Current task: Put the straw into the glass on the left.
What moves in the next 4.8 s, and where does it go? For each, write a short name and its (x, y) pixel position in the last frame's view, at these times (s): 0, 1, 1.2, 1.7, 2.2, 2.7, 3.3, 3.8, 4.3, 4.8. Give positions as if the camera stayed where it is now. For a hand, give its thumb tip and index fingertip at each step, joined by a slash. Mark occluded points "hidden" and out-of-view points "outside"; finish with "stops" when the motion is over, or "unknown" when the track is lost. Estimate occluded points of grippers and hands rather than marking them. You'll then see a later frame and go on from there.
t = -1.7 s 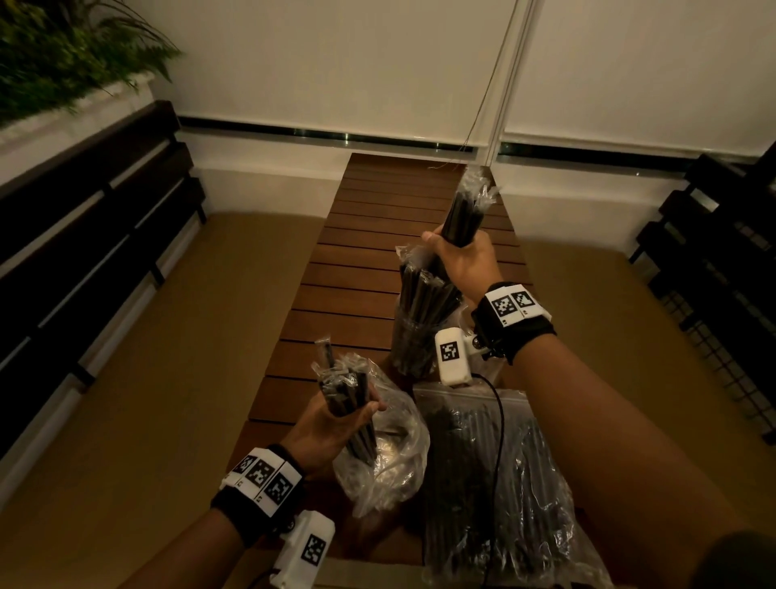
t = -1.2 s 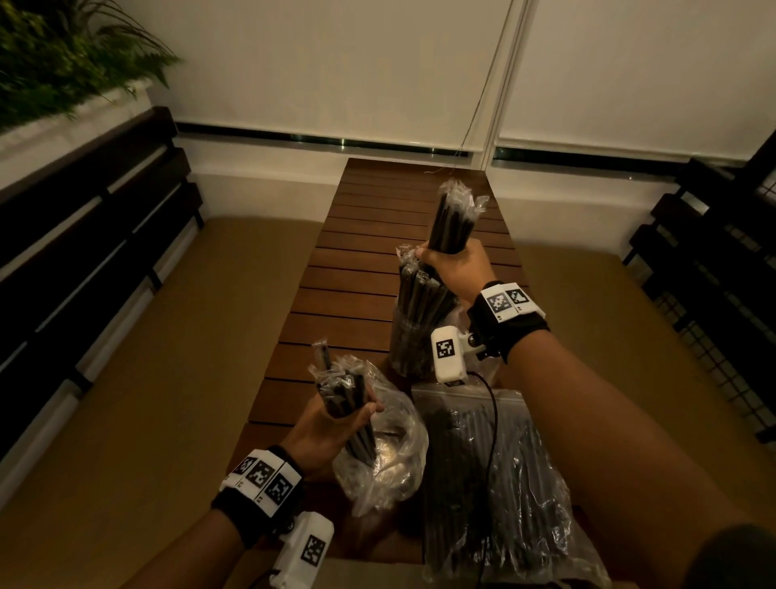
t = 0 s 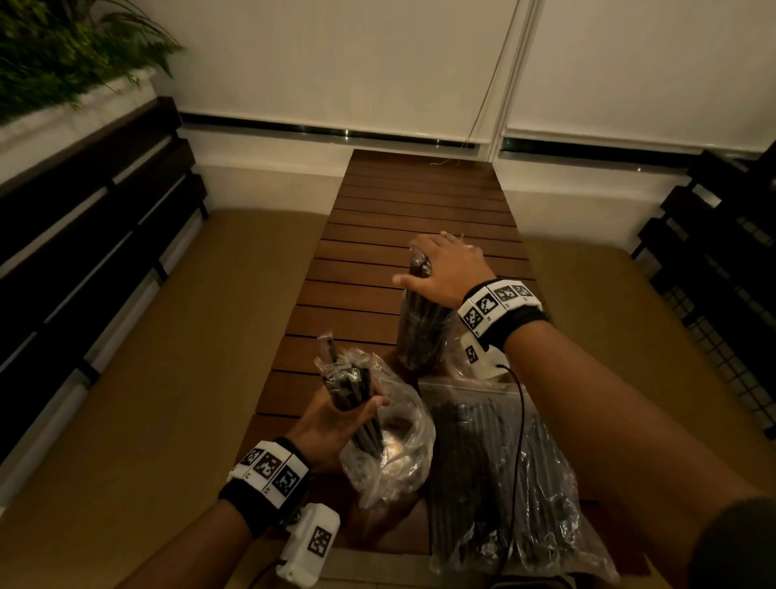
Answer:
bunch of wrapped black straws: (356, 407) (369, 399) (383, 400) (448, 352) (566, 261) (529, 245) (485, 255) (491, 254) (449, 276) (435, 296)
left hand: (377, 401)/(380, 396) (394, 401)/(394, 391) (401, 399)/(408, 383) (357, 333)/(364, 320) (407, 309)/(409, 268) (431, 319)/(423, 295) (433, 312)/(432, 283) (427, 318)/(430, 282) (423, 319)/(431, 286) (432, 318)/(434, 289)
right hand: (396, 275)/(411, 247) (340, 409)/(346, 347) (345, 399)/(345, 374) (431, 328)/(427, 336) (571, 217)/(566, 221) (544, 192)/(539, 203) (482, 207)/(483, 222) (495, 204)/(505, 209) (427, 248)/(452, 238) (403, 249)/(423, 223)

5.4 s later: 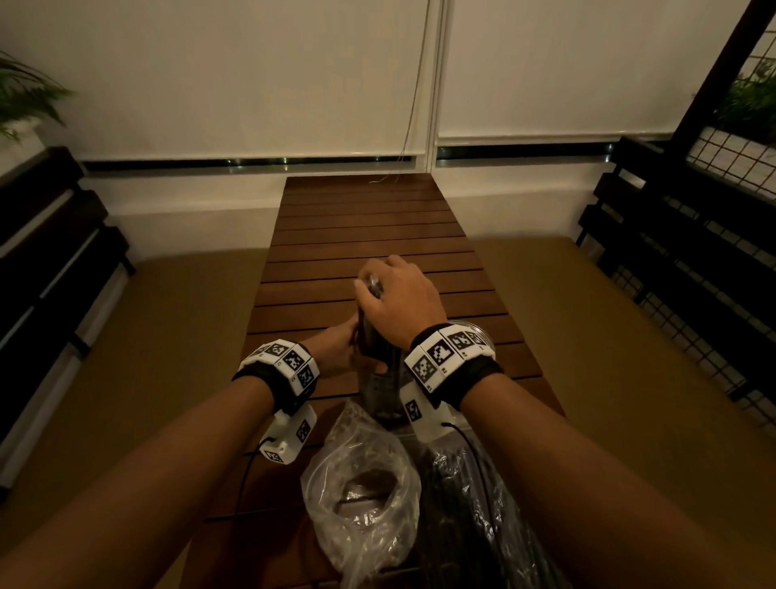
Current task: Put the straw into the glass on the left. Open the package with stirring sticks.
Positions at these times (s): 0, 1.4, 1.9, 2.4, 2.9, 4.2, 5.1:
clear zip bag of stirring sticks: (473, 516) (473, 516) (512, 535) (620, 563) outside (581, 531) (588, 548)
large bundle of black stirring sticks: (467, 522) (467, 522) (470, 532) (538, 541) (538, 534) (488, 485) (491, 496)
left hand: (388, 369)/(380, 311) (394, 372)/(371, 318) (330, 453)/(345, 446) (523, 565)/(519, 567) (544, 396)/(541, 483) (546, 452)/(539, 471) (543, 460)/(537, 476)
right hand: (356, 281)/(362, 281) (494, 487)/(504, 458) (541, 498)/(570, 454) (603, 491)/(602, 483) (602, 574)/(581, 531) (551, 462)/(551, 482) (555, 477)/(545, 480)

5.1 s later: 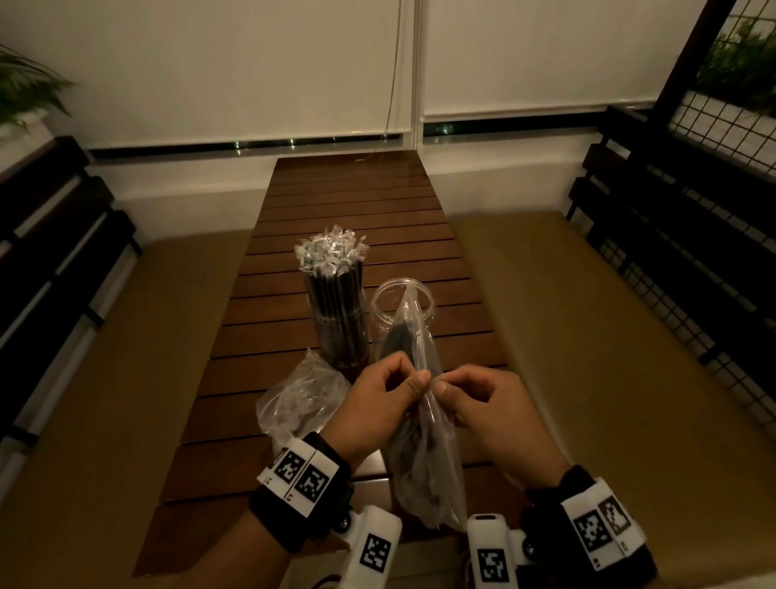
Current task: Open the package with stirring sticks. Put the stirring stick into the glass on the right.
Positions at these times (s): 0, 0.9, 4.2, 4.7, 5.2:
clear zip bag of stirring sticks: (420, 415) (423, 416) hidden (433, 473) (435, 479)
large bundle of black stirring sticks: (415, 419) (419, 418) hidden (436, 423) (445, 432)
right hand: (436, 385)/(426, 387) (444, 375)/(450, 384) unknown

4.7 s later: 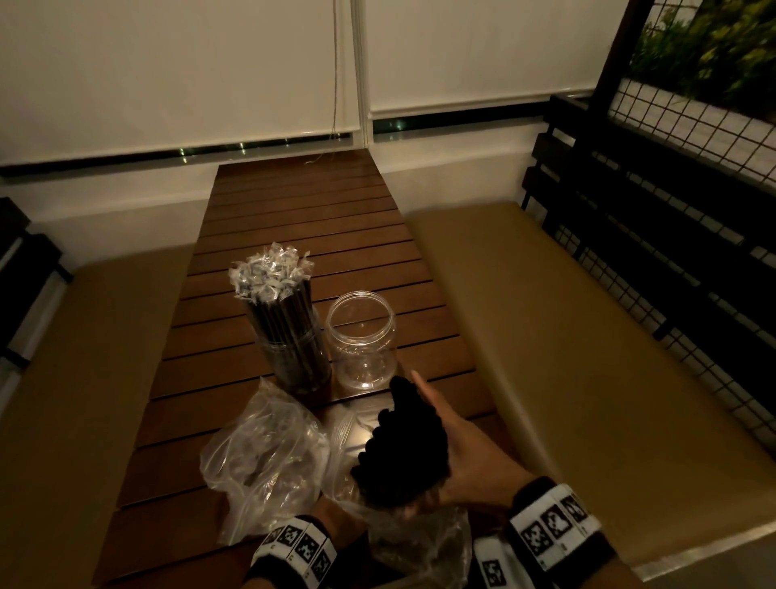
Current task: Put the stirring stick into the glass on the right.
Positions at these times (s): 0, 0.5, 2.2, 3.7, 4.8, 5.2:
clear zip bag of stirring sticks: (403, 516) (406, 519) (420, 537) (412, 521) stops
bunch of black stirring sticks: hidden hidden hidden (452, 437) (466, 408) (478, 380)
large bundle of black stirring sticks: (403, 455) (413, 462) (421, 447) (406, 457) (399, 452) (400, 448)
right hand: (402, 514)/(411, 371) (407, 479)/(405, 422) (430, 485)/(426, 446) (431, 426)/(426, 408) (458, 344)/(460, 338) (475, 316)/(476, 312)

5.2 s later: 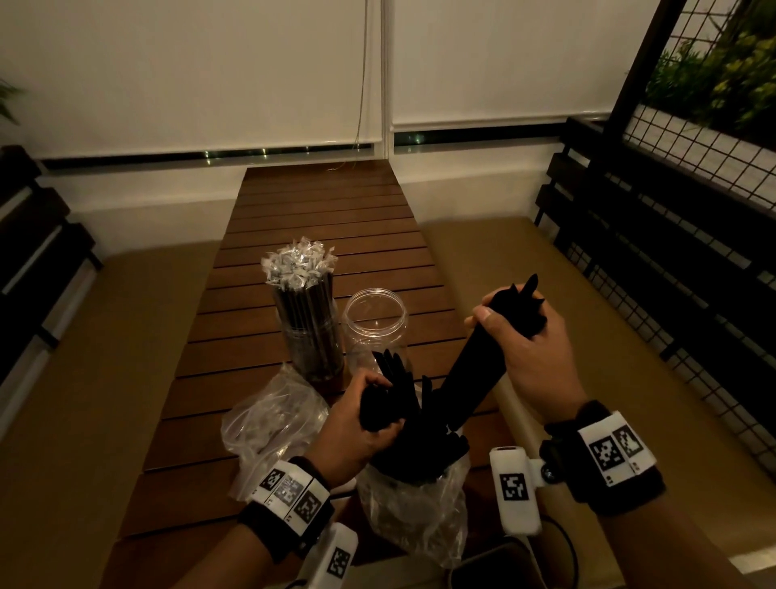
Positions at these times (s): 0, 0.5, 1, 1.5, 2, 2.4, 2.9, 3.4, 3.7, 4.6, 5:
clear zip bag of stirring sticks: (413, 504) (413, 504) (413, 504) (413, 504) (413, 504) (413, 504) (410, 499) (411, 489) (409, 475) stops
bunch of black stirring sticks: (483, 358) (475, 296) (403, 247) (386, 295) (373, 320) stops
left hand: (402, 424)/(392, 390) (405, 420)/(393, 395) (401, 420)/(391, 397) (400, 420)/(390, 394) (400, 420)/(390, 395) (403, 417)/(393, 395) (401, 420)/(392, 395) (396, 408)/(391, 382) (400, 412)/(394, 393) (410, 431)/(383, 388) (406, 422)/(380, 355)
right hand: (483, 309)/(484, 305) (470, 248)/(473, 243) (395, 202)/(401, 195) (370, 267)/(374, 261) (387, 260)/(394, 247) (476, 414)/(472, 349) (389, 475)/(441, 377) (392, 476)/(413, 386) (388, 461)/(406, 379) (398, 465)/(402, 375) (408, 453)/(409, 395)

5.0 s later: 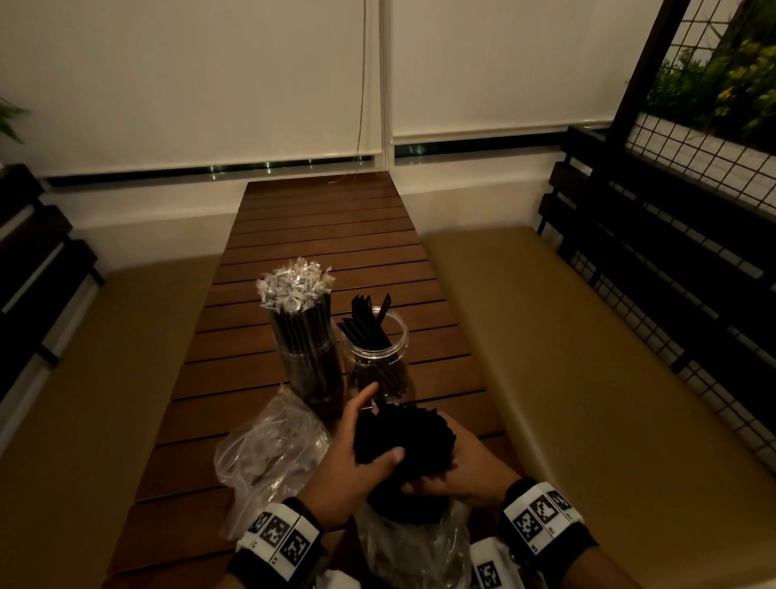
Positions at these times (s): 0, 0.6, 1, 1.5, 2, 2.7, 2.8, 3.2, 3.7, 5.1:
bunch of black stirring sticks: hidden (439, 447) (445, 427) (451, 425) (452, 395) (412, 262) (407, 264) (385, 289) (377, 333) (377, 333)
large bundle of black stirring sticks: (405, 452) (397, 455) (393, 454) (394, 451) (382, 449) (386, 446) (385, 444) (384, 442) (383, 438) (393, 455)
left hand: (407, 455)/(379, 382) (407, 459)/(387, 406) (398, 453)/(382, 409) (391, 449)/(376, 410) (382, 448)/(368, 415) (382, 446)/(366, 414) (382, 446)/(368, 414) (383, 443)/(368, 410) (381, 444)/(367, 411) (400, 463)/(366, 407)
right hand: (409, 486)/(410, 423) (418, 449)/(413, 425) (421, 429)/(436, 414) (429, 419)/(431, 405) (441, 353)/(441, 344) (406, 222)/(408, 213) (395, 228)/(398, 218) (373, 259)/(378, 248) (366, 287)/(378, 259) (393, 510)/(408, 447)

